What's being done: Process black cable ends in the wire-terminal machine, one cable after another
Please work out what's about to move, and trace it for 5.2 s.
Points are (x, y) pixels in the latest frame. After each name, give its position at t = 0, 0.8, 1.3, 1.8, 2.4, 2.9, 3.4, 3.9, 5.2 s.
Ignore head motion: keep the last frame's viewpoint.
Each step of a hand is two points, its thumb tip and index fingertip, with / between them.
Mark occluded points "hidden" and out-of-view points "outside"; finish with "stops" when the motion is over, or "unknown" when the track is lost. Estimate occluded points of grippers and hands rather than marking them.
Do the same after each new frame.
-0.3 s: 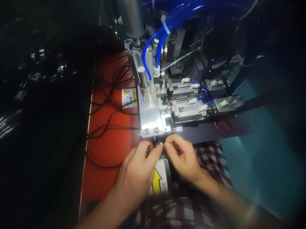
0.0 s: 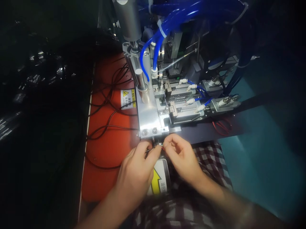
left hand: (147, 155)/(159, 147) (149, 155)/(159, 147) (147, 155)/(160, 148) (150, 155)/(160, 148) (151, 154)/(159, 148) (151, 154)/(159, 149) (149, 156)/(159, 149) (151, 155)/(158, 148) (104, 176)/(124, 157)
right hand: (165, 144)/(166, 150) (166, 146)/(167, 149) (164, 143)/(168, 148) (159, 142)/(162, 146) (164, 142)/(167, 148) (166, 150)/(167, 156) (168, 141)/(170, 151) (165, 142)/(167, 151) (163, 144)/(168, 152)

